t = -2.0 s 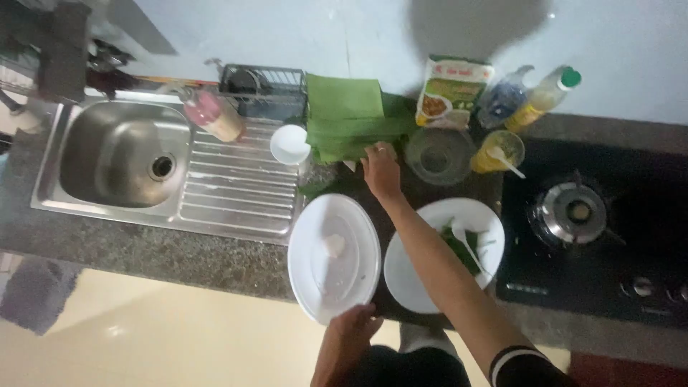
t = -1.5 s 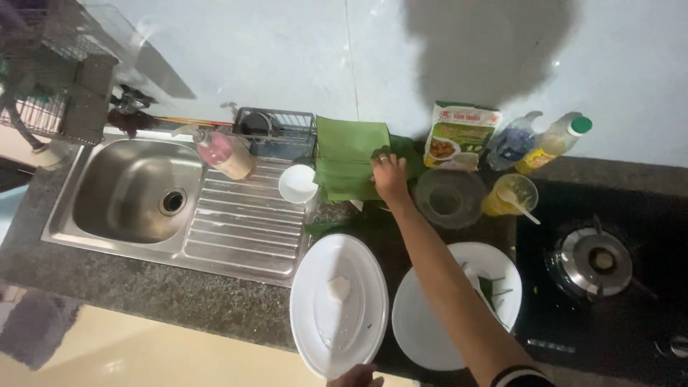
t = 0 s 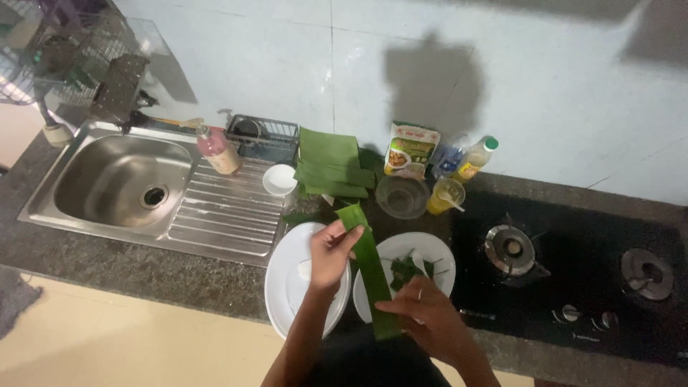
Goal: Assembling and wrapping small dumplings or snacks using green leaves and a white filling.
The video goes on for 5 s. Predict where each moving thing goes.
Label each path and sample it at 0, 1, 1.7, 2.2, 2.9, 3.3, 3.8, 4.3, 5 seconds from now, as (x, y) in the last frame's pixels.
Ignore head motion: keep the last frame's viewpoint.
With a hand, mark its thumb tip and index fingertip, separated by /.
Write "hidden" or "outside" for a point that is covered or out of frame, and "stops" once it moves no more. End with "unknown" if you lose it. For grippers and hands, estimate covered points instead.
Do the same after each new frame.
green banana leaf strip: (369, 269) (380, 265) (363, 268) (364, 273) (361, 284) (361, 288) (359, 284) (398, 259) (375, 300)
left hand: (361, 231)/(362, 220) (378, 254)/(381, 250) (351, 241)/(356, 250) (350, 246)/(355, 262) (337, 257)/(345, 275) (341, 260)/(346, 277) (350, 262)/(352, 280) (392, 310)/(396, 308) (372, 278)/(381, 271)
right hand: (395, 316)/(379, 303) (382, 264)/(389, 268) (372, 295)/(372, 309) (364, 308)/(370, 327) (360, 318)/(363, 337) (377, 313)/(370, 334) (363, 308)/(376, 308) (402, 269)/(398, 272) (389, 290)/(373, 298)

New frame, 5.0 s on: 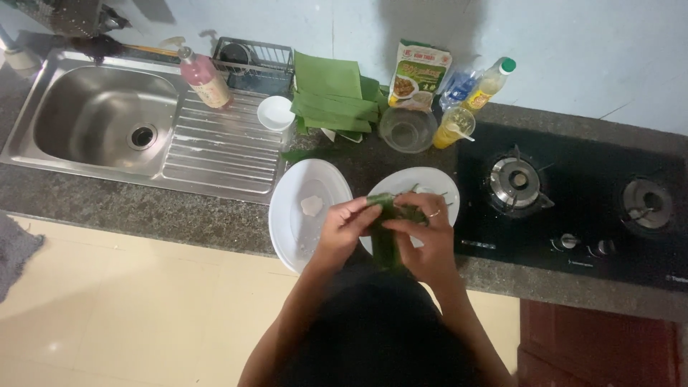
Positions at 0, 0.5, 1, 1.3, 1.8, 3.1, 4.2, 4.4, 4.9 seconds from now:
green banana leaf strip: (384, 228) (384, 252) (374, 249) (371, 244) (364, 232) (387, 233) (353, 261) stops
left hand: (380, 207)/(390, 200) (392, 227)/(394, 228) (389, 239)/(382, 233) (388, 238)/(380, 229) (366, 205)/(371, 210) (390, 226)/(396, 225) (390, 250)/(394, 250) stops
right hand: (399, 217)/(383, 225) (384, 218)/(386, 214) (385, 212)/(390, 220) (390, 207)/(391, 221) (378, 227)/(377, 221) (397, 228)/(388, 204) (389, 246)/(393, 248) stops

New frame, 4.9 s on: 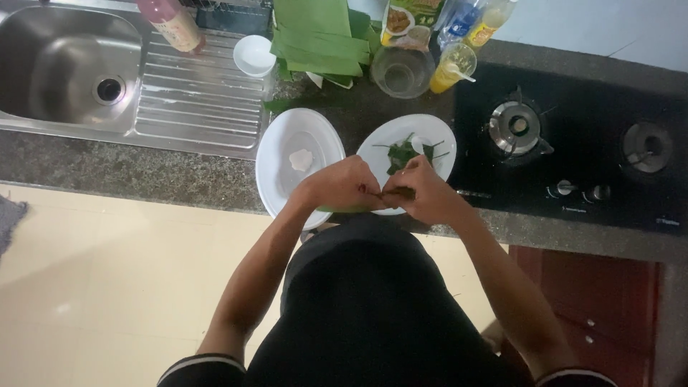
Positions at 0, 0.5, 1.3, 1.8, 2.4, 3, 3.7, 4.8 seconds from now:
green banana leaf strip: (349, 212) (351, 214) (349, 212) (373, 195) (371, 199) (356, 213) (347, 215) (344, 206)
white plastic spoon: (418, 147) (418, 147) (418, 147) (418, 147) (418, 147) (418, 147) (418, 147) (428, 160)
torn banana leaf piece: hidden hidden hidden (400, 196) (402, 201) (402, 206) (400, 203) (402, 139)
left hand: (386, 205)/(387, 202) (385, 206)/(393, 203) (379, 206)/(382, 205) (381, 210)/(386, 204) (385, 208)/(391, 209) (384, 211)/(388, 209) (385, 218)/(391, 216) (344, 180)/(350, 186)
right hand: (386, 202)/(386, 196) (380, 200)/(381, 201) (381, 197)/(381, 200) (380, 208)/(380, 200) (383, 202)/(383, 209) (385, 211)/(385, 209) (386, 210)/(383, 211) (430, 180)/(439, 179)

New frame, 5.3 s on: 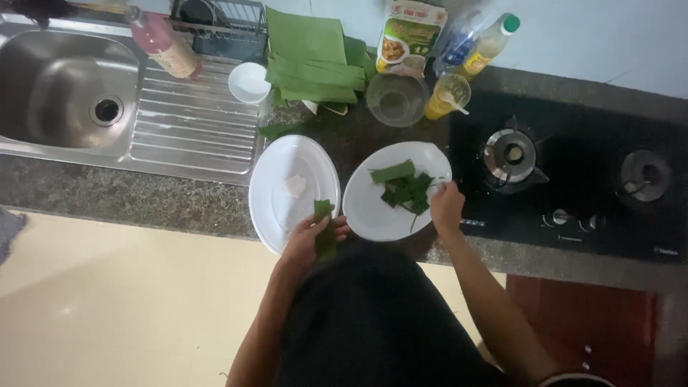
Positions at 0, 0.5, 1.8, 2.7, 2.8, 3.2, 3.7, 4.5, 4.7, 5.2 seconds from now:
green banana leaf strip: (324, 228) (321, 211) (332, 166) (338, 164) (336, 165) (335, 174) (366, 201) (358, 190) stops
white plastic spoon: (435, 188) (400, 112) (366, 122) (348, 166) (348, 168) (380, 162) (417, 204) (361, 187) (301, 173) (276, 175)
left hand: (330, 217)/(334, 208) (322, 202)/(328, 192) (320, 150)/(339, 142) (327, 148)/(349, 141) (324, 149)/(345, 141) (325, 156)/(344, 154) (366, 192)/(363, 190) (354, 215)/(347, 191) (334, 222)/(327, 214) (298, 224)/(293, 217)
right hand: (441, 186)/(441, 188) (418, 122)/(418, 123) (406, 143)/(408, 142) (387, 177)/(387, 176) (386, 180)/(387, 177) (422, 167)/(424, 161) (460, 214)/(455, 210) (370, 192)/(373, 188) (320, 176)/(321, 173) (297, 175)/(299, 175)

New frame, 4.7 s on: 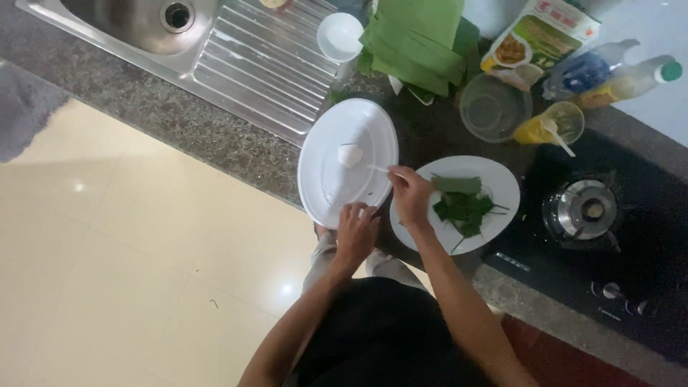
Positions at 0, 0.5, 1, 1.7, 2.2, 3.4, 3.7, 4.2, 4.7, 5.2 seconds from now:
white plastic spoon: (377, 168) (352, 161) (354, 167) (357, 180) (359, 185) (377, 189) (375, 189) (381, 193) (439, 218) (436, 211)
left hand: (380, 220)/(376, 210) (345, 210)/(341, 201) (339, 210)/(335, 200) (340, 218)/(336, 202) (340, 217)/(334, 202) (354, 198)/(351, 198) (358, 194)/(354, 197) (356, 194)/(354, 195) (405, 216)/(410, 197) (410, 217)/(419, 194)
right hand: (387, 171)/(388, 168) (362, 160)/(363, 160) (351, 152)/(355, 157) (363, 182)/(363, 183) (360, 194)/(358, 191) (390, 186)/(389, 187) (388, 187)/(387, 188) (397, 192)/(396, 191) (456, 224)/(455, 224) (440, 219)/(442, 214)

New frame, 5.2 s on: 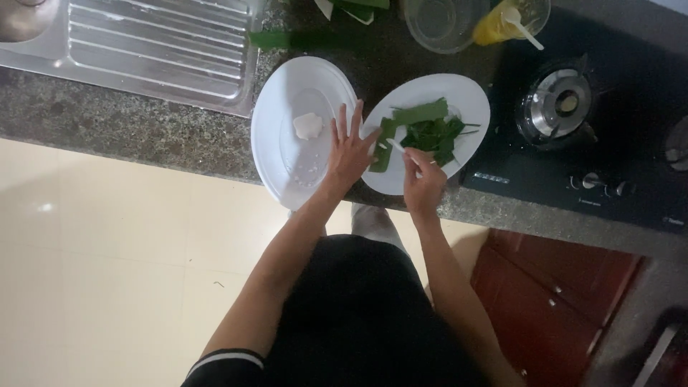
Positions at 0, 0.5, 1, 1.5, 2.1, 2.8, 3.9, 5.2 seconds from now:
white plastic spoon: (398, 147) (447, 153) (414, 153) (395, 150) (394, 149) (394, 147) (401, 156) (407, 163)
left hand: (374, 159)/(378, 132) (383, 159)/(390, 134) (388, 159)/(394, 134) (389, 143)/(396, 132) (388, 139)/(395, 132) (380, 141)/(397, 125) (394, 144)/(393, 148) (393, 141)/(389, 147)
right hand: (404, 155)/(405, 149) (439, 173)/(441, 169) (416, 154)/(411, 158) (399, 150)/(396, 165) (401, 156)/(398, 167) (395, 150)/(394, 164) (402, 147)/(404, 159) (407, 160)/(408, 171)

